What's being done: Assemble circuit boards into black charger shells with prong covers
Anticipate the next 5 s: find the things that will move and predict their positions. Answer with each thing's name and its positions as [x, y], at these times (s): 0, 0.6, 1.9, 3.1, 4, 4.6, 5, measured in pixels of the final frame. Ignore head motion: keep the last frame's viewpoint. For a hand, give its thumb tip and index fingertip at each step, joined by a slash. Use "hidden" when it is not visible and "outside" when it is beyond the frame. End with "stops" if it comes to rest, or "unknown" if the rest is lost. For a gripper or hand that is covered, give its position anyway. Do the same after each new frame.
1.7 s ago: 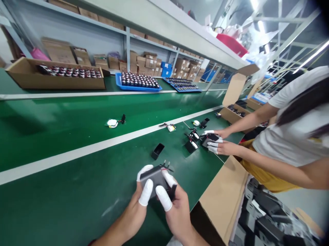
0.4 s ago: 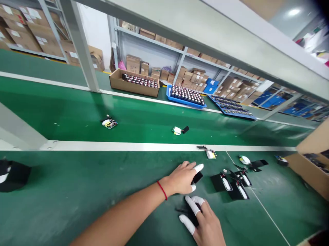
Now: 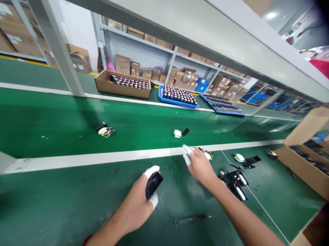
black charger shell: [154, 184] [155, 193] [166, 215] [169, 228] [169, 226] [177, 242] [171, 229]
circuit board with prong cover: [177, 133] [184, 137] [213, 233] outside [177, 230] [185, 244] [177, 231]
left hand: [156, 192]/[157, 168] [157, 207]/[158, 177] [174, 226]/[165, 207] [173, 235]/[179, 205] [179, 243]/[181, 209] outside/[184, 212] [174, 241]/[176, 206]
right hand: [187, 157]/[183, 151] [181, 137]/[182, 133] outside/[228, 219] outside/[196, 241] outside/[194, 237] outside/[192, 210] outside/[180, 236]

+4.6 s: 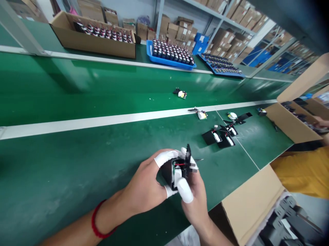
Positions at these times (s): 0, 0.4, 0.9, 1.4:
black charger shell: [171, 174] [166, 167] stops
circuit board with prong cover: [178, 174] [171, 167] stops
left hand: [176, 181]/[177, 154] [169, 175]/[170, 152] [167, 177]/[173, 154] [174, 175]/[171, 153]
right hand: [179, 177]/[185, 151] [173, 189]/[173, 168] [176, 191]/[180, 169] [182, 191]/[190, 166]

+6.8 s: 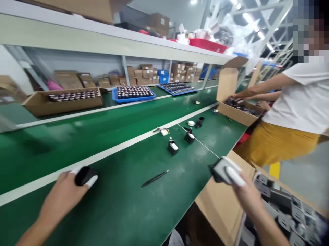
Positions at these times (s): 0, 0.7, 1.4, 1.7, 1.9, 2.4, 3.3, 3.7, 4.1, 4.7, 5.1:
circuit board with prong cover: hidden outside outside outside outside outside outside outside [11, 144] [120, 172] [137, 176]
black charger shell: [220, 171] [125, 162] [124, 165] [123, 167] [115, 170] [115, 169] [115, 169] [115, 169] [115, 169] [127, 194] [129, 195]
black charger shell: hidden hidden hidden [89, 180] [92, 180] [97, 177] stops
black charger shell: hidden [92, 183] [78, 177] [79, 181] [83, 184] [87, 182] stops
right hand: [227, 171]/[224, 166] [124, 159]/[128, 151] [127, 170]/[128, 153] [126, 180]/[125, 150] [120, 182]/[116, 154] [140, 188]/[136, 169] [150, 135]/[145, 134] [81, 160]/[76, 155] [91, 136]/[92, 134] [151, 162]/[150, 151] [151, 179]/[162, 158]

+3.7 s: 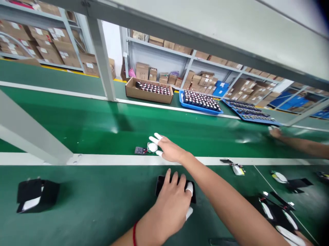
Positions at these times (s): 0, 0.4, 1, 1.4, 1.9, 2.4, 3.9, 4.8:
circuit board with prong cover: [152, 147] [184, 145] outside outside outside outside outside outside
black charger shell: [193, 192] [193, 192] outside [209, 245] outside outside outside outside
left hand: [191, 211]/[188, 191] [192, 205]/[189, 201] outside outside/[205, 211] outside/[214, 228] outside outside outside
right hand: [155, 153]/[151, 144] [186, 142]/[179, 136] outside/[262, 209] outside outside/[250, 235] outside/[255, 218] outside outside

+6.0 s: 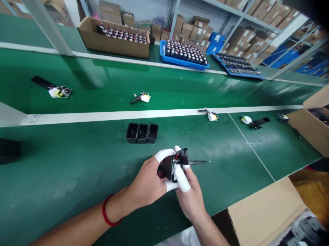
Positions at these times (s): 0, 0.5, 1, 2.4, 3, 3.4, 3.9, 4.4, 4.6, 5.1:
circuit board with prong cover: [175, 167] [172, 164] [169, 160] hidden hidden hidden hidden hidden hidden [197, 161]
black charger shell: [168, 168] [168, 164] [167, 160] [194, 174] [166, 162] [170, 165] [172, 171] [173, 172] [167, 162] [187, 161]
black tweezers: [198, 163] hidden hidden hidden [197, 160] [241, 186] [205, 206] [192, 204] [247, 181] hidden

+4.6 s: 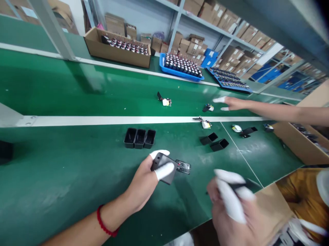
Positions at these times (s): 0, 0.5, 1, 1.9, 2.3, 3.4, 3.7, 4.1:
circuit board with prong cover: [206, 124] [206, 124] [206, 124] [206, 124] [206, 124] [205, 124] [214, 114] [195, 165]
black charger shell: [164, 168] [184, 168] [197, 166] [238, 147] stops
black charger shell: [150, 139] [150, 139] [150, 139] [150, 139] [150, 139] [150, 139] [161, 147] [162, 163]
black tweezers: [236, 186] hidden hidden hidden hidden [183, 141] stops
left hand: [170, 164]/[168, 155] [185, 166]/[178, 155] [174, 172]/[170, 156] [178, 168]/[180, 157] [151, 144]/[158, 135] unknown
right hand: [216, 188]/[212, 178] [194, 181]/[198, 167] [204, 169]/[199, 167] [242, 146]/[246, 145] [210, 135]/[206, 133] [201, 123]/[202, 121] [214, 109]/[210, 111] [209, 164]/[204, 143]

